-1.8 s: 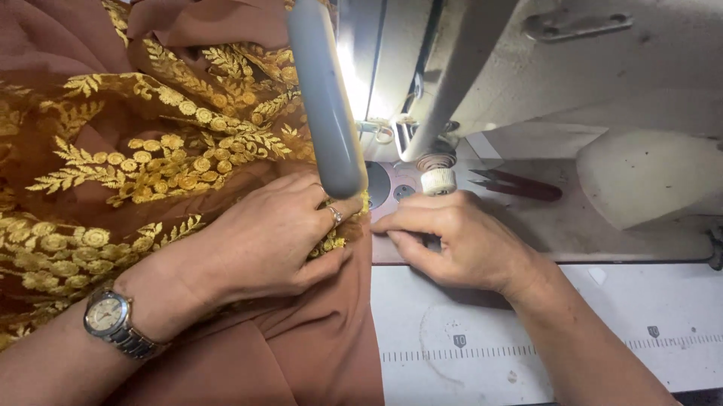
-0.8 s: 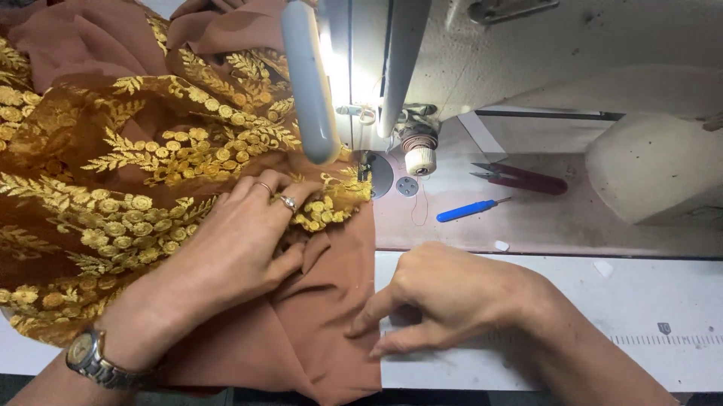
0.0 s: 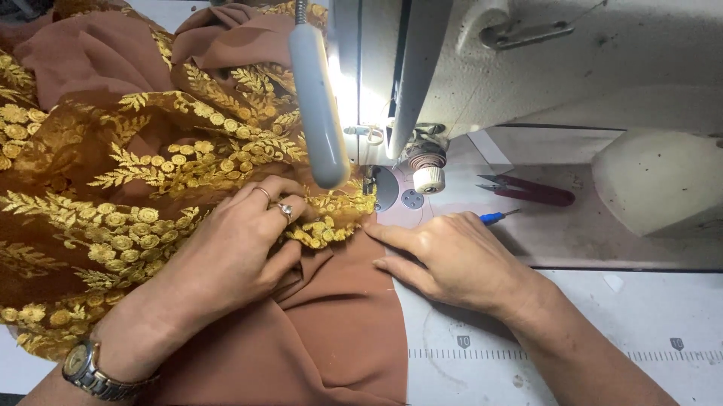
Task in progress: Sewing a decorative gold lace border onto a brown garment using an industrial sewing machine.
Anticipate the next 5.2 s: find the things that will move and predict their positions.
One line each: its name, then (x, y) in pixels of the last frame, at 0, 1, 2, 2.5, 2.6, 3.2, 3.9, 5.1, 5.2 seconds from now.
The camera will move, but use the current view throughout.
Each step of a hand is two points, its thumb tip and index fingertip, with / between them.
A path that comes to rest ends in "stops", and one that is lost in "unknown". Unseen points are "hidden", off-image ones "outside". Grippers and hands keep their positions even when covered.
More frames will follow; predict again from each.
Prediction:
brown fabric garment: (322, 321) (316, 311) (350, 322) (343, 320) (345, 317) (348, 316) (345, 313) (341, 307) (341, 306)
left hand: (297, 241)/(306, 213) (337, 220)/(287, 197) (341, 238)/(338, 248) (327, 227)/(324, 243) (348, 208)/(326, 237) (341, 229)/(344, 216) (344, 203)/(333, 235) (353, 228)/(364, 208) (352, 229)/(364, 207)
right hand: (382, 262)/(367, 226) (365, 271)/(370, 247) (363, 285)/(360, 249) (363, 288)/(355, 242) (365, 286)/(359, 244) (366, 284)/(358, 243) (371, 285)/(372, 249) (373, 277)/(386, 253) (372, 277)/(390, 254)

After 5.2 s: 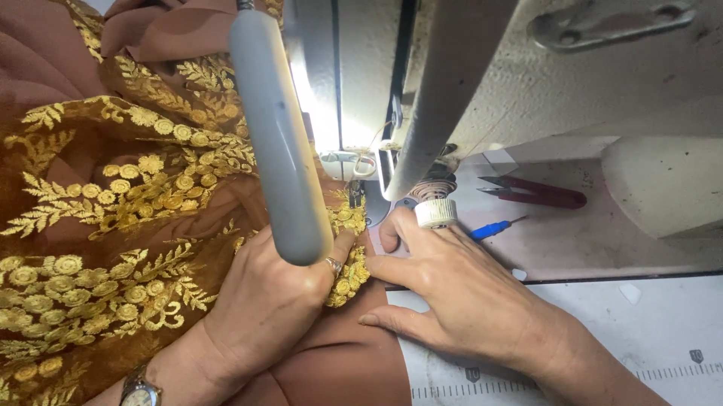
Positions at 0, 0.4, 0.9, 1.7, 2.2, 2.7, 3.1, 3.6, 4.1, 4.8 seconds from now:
gold embroidered lace: (119, 198) (119, 197) (119, 198) (97, 215) (94, 213) (101, 211) (100, 211) (104, 212) (110, 206) (108, 205)
brown fabric garment: (328, 355) (328, 355) (331, 356) (317, 384) (311, 379) (300, 364) (304, 372) (306, 373) (313, 362) (312, 364)
left hand: (336, 255)/(349, 230) (341, 265)/(358, 232) (352, 266)/(360, 232) (338, 275)/(356, 244) (336, 273)/(335, 275) (334, 270)/(312, 272) (339, 268)/(331, 270) (354, 275)/(353, 246) (337, 270)/(357, 234) (341, 256)/(355, 239)
right hand: (362, 319)/(383, 287) (362, 318)/(385, 288) (368, 317)/(379, 285) (373, 250)/(357, 244) (381, 246)/(358, 242) (375, 236)/(346, 226) (386, 226)/(363, 213) (376, 284)/(361, 276) (372, 289)/(390, 286) (372, 290)/(361, 272)

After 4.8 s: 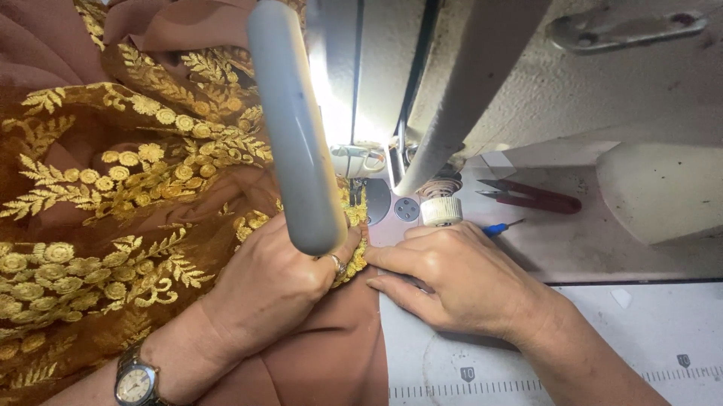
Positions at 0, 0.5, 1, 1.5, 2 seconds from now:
gold embroidered lace: (117, 187) (113, 194) (112, 194) (108, 195) (109, 200)
brown fabric garment: (314, 352) (313, 356) (306, 355) (295, 351) (294, 358)
left hand: (344, 248)/(359, 232) (350, 248)/(340, 255) (331, 245)/(323, 268) (317, 234)/(306, 259) (342, 263)/(323, 247)
right hand: (375, 281)/(364, 265) (384, 242)/(362, 235) (386, 241)/(361, 233) (384, 234)/(355, 230) (392, 320)/(366, 309)

